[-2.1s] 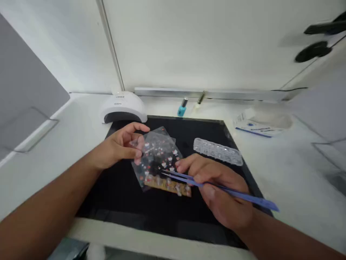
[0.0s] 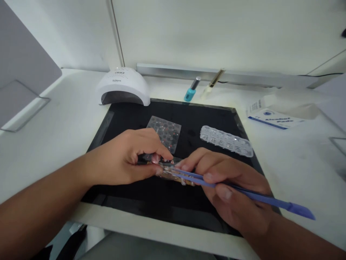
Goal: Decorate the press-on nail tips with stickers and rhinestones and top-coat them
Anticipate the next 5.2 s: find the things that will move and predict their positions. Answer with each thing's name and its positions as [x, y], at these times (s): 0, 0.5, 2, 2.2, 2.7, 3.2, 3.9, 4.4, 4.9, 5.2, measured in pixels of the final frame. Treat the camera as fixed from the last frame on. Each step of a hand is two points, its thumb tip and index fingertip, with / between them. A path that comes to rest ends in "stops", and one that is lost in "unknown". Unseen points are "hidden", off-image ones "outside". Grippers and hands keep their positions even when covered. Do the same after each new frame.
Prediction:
purple tweezers: [238, 192] [244, 195] [246, 198] [246, 197] [245, 198] [246, 198] [246, 199] [246, 199] [245, 197] [243, 187]
clear sticker sheet with white and red stickers: [162, 167] [168, 171] [170, 173] [170, 173] [169, 174] [170, 176] [165, 181] [149, 191] [150, 194] [153, 193]
left hand: [193, 167]/[203, 164] [194, 170]/[203, 172] [191, 172]/[203, 174] [191, 173]/[202, 174] [192, 174]/[203, 175] [192, 175]/[203, 174] [192, 177]/[202, 176] [192, 180]/[203, 176] [191, 186]/[203, 181] [191, 181]/[207, 160]
right hand: [249, 191]/[236, 184] [248, 194]/[236, 191] [249, 203]/[235, 200] [252, 201]/[236, 200] [249, 199]/[234, 198] [253, 201]/[238, 200] [250, 200]/[237, 203] [252, 204]/[235, 201] [248, 200]/[232, 201] [252, 188]/[237, 186]

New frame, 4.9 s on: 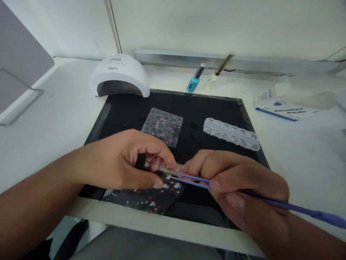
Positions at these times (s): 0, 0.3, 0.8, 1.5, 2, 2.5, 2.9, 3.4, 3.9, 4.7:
purple tweezers: [254, 196] [252, 186] [254, 173] [257, 186] [251, 209] [267, 211] [262, 193] [267, 210] [280, 205] [277, 196]
clear sticker sheet with white and red stickers: [148, 191] [150, 191] [161, 148] [175, 114] [164, 119] [175, 121] [174, 121] [172, 128] [172, 128] [173, 131]
left hand: [192, 182]/[204, 176] [192, 178]/[209, 154] [182, 124]/[180, 79] [210, 198]/[221, 190] [218, 157]/[217, 143] [206, 145]/[200, 149] [207, 148]/[181, 125] [210, 160]/[213, 137] [207, 160]/[216, 146] [203, 158]/[212, 156]
right hand: [257, 199]/[239, 202] [262, 186]/[245, 185] [276, 167]/[270, 158] [320, 179]/[338, 160] unknown

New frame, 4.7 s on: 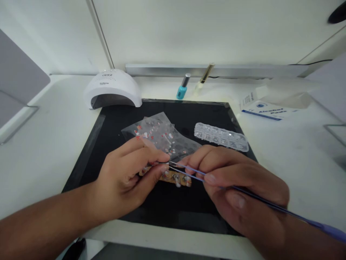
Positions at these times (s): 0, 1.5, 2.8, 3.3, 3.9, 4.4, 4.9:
purple tweezers: [253, 197] [246, 194] [244, 191] [244, 190] [244, 189] [243, 187] [238, 174]
clear sticker sheet with white and red stickers: [161, 141] [162, 137] [160, 141] [160, 141] [162, 141] [161, 141] [148, 122]
left hand: [191, 165]/[199, 162] [195, 167]/[200, 151] [193, 166]/[202, 165] [193, 165]/[203, 165] [193, 164]/[197, 156] [193, 167]/[196, 153] [179, 137]/[178, 129]
right hand: [257, 195]/[235, 187] [255, 199]/[236, 186] [250, 192]/[232, 186] [253, 192]/[234, 187] [247, 186]/[232, 183] [249, 186]/[236, 181] [241, 167]/[237, 169]

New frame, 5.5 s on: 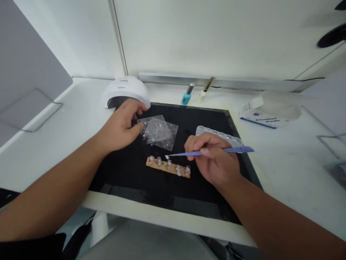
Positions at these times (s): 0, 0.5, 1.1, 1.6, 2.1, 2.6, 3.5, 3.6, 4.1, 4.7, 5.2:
purple tweezers: [212, 152] [229, 149] [212, 140] [208, 142] [205, 142] [205, 141] [204, 140] [204, 140] [203, 140] [214, 132] [220, 125]
left hand: [171, 126]/[177, 113] [184, 170]/[196, 152] [190, 165]/[200, 157] [190, 165]/[200, 157] [180, 162]/[195, 152] [181, 166]/[190, 169] [182, 168]/[187, 170] [182, 168]/[187, 170] [181, 167]/[195, 169] [186, 161]/[196, 167] [187, 161]/[200, 168]
right hand: [229, 152]/[226, 151] [243, 147]/[237, 146] [224, 143]/[221, 144] [215, 147]/[213, 147] [211, 147]/[208, 148] [210, 147]/[208, 148] [209, 147]/[207, 147] [209, 147]/[207, 148] [209, 147]/[207, 147] [218, 136]/[220, 134] [223, 119]/[226, 122]

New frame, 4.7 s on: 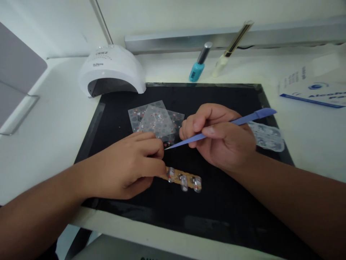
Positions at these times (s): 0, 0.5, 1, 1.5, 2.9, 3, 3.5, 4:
purple tweezers: [221, 129] [231, 116] [228, 113] [224, 114] [217, 114] [217, 115] [216, 118] [213, 119]
left hand: [181, 169]/[195, 179] [182, 169]/[200, 180] [180, 169]/[202, 181] [194, 192]/[207, 195] [200, 199]/[216, 200] [200, 199]/[216, 199] [167, 136]/[170, 136] [162, 114]/[164, 106]
right hand: [227, 134]/[231, 133] [237, 105]/[243, 110] [236, 104]/[237, 105] [237, 105]/[236, 108] [233, 107]/[232, 110] [233, 106]/[232, 110] [237, 106]/[235, 109] [239, 106]/[236, 105]

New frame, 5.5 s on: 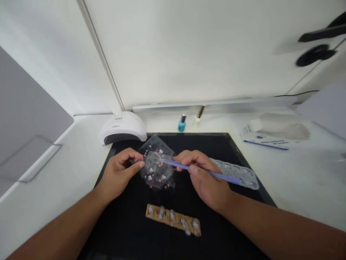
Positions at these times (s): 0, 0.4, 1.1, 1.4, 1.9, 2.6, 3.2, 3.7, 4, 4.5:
purple tweezers: [201, 171] [209, 175] [201, 189] [205, 189] [201, 192] [204, 203] [204, 199] [209, 198] stops
clear sticker sheet with white and red stickers: [156, 160] [159, 170] [152, 190] [158, 193] [155, 198] [163, 206] [162, 208] [165, 206] stops
left hand: [174, 162]/[173, 159] [176, 177]/[173, 173] [179, 176]/[175, 171] [178, 180]/[173, 173] [175, 191]/[180, 177] [180, 198]/[187, 185] [179, 199]/[185, 188] [180, 193]/[186, 187] [180, 192]/[186, 190] [180, 192]/[186, 192]
right hand: [221, 163]/[215, 165] [231, 169]/[223, 170] [221, 185]/[208, 185] [224, 184]/[210, 183] [218, 187]/[206, 189] [219, 202]/[202, 200] [216, 195]/[203, 196] [216, 194]/[205, 196] [214, 197]/[202, 197] [214, 198]/[200, 198]

